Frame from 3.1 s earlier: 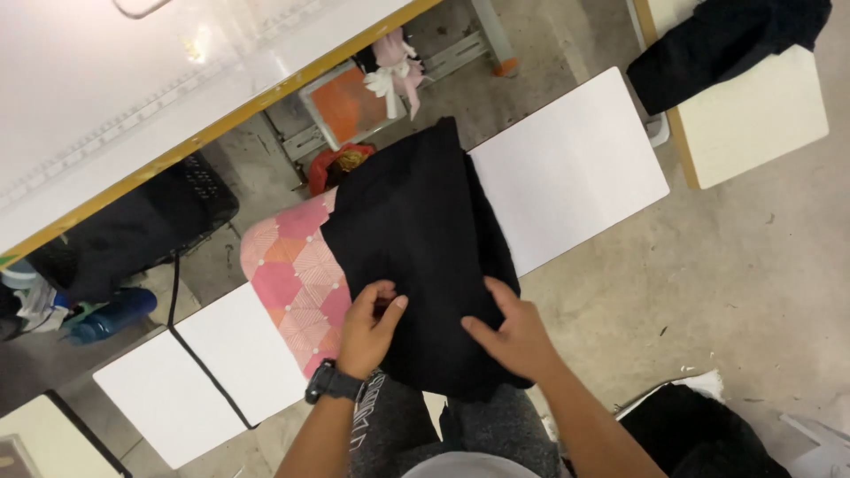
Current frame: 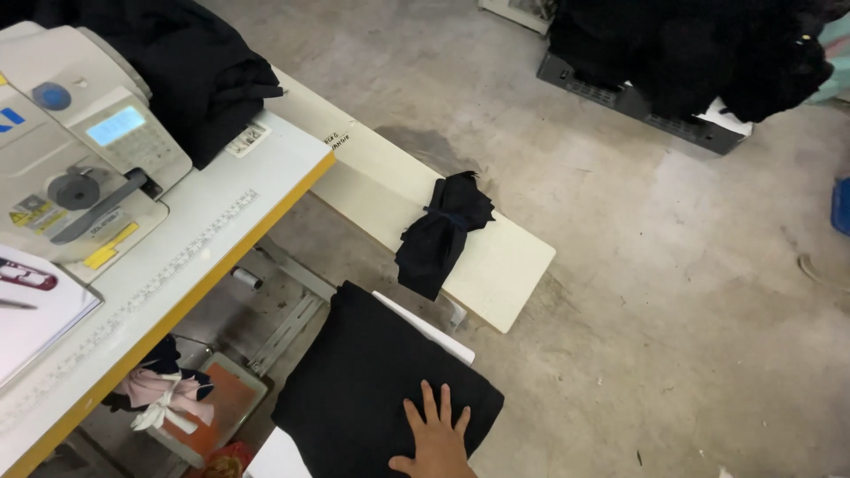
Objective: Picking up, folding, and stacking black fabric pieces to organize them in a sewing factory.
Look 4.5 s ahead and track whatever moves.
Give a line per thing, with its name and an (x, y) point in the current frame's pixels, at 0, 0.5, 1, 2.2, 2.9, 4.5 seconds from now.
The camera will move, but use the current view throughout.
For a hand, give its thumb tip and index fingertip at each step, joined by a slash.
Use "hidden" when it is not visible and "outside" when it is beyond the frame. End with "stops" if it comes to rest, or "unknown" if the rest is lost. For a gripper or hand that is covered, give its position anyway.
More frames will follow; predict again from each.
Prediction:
stack of black fabric pieces: (382, 385) (372, 421) (372, 421) (392, 394) (383, 391) (390, 397)

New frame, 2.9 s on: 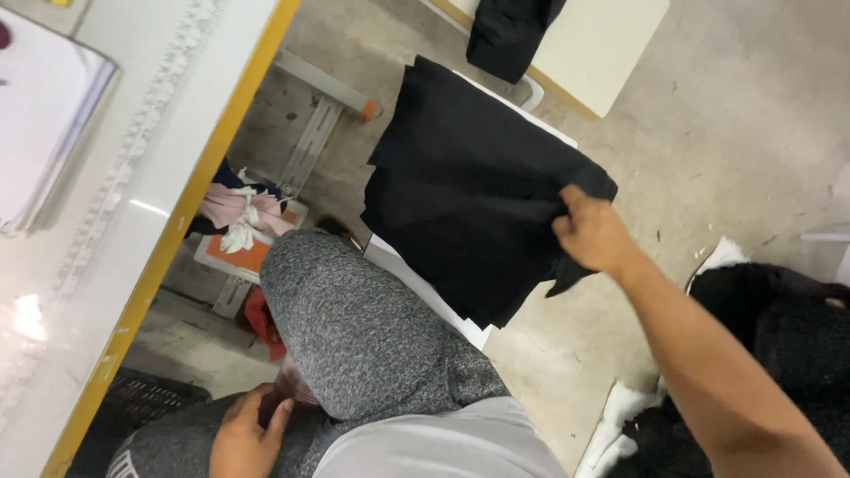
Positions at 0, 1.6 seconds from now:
left hand: (289, 402)/(274, 384) (320, 407)/(303, 397)
right hand: (564, 221)/(565, 212) (499, 316)/(486, 289)

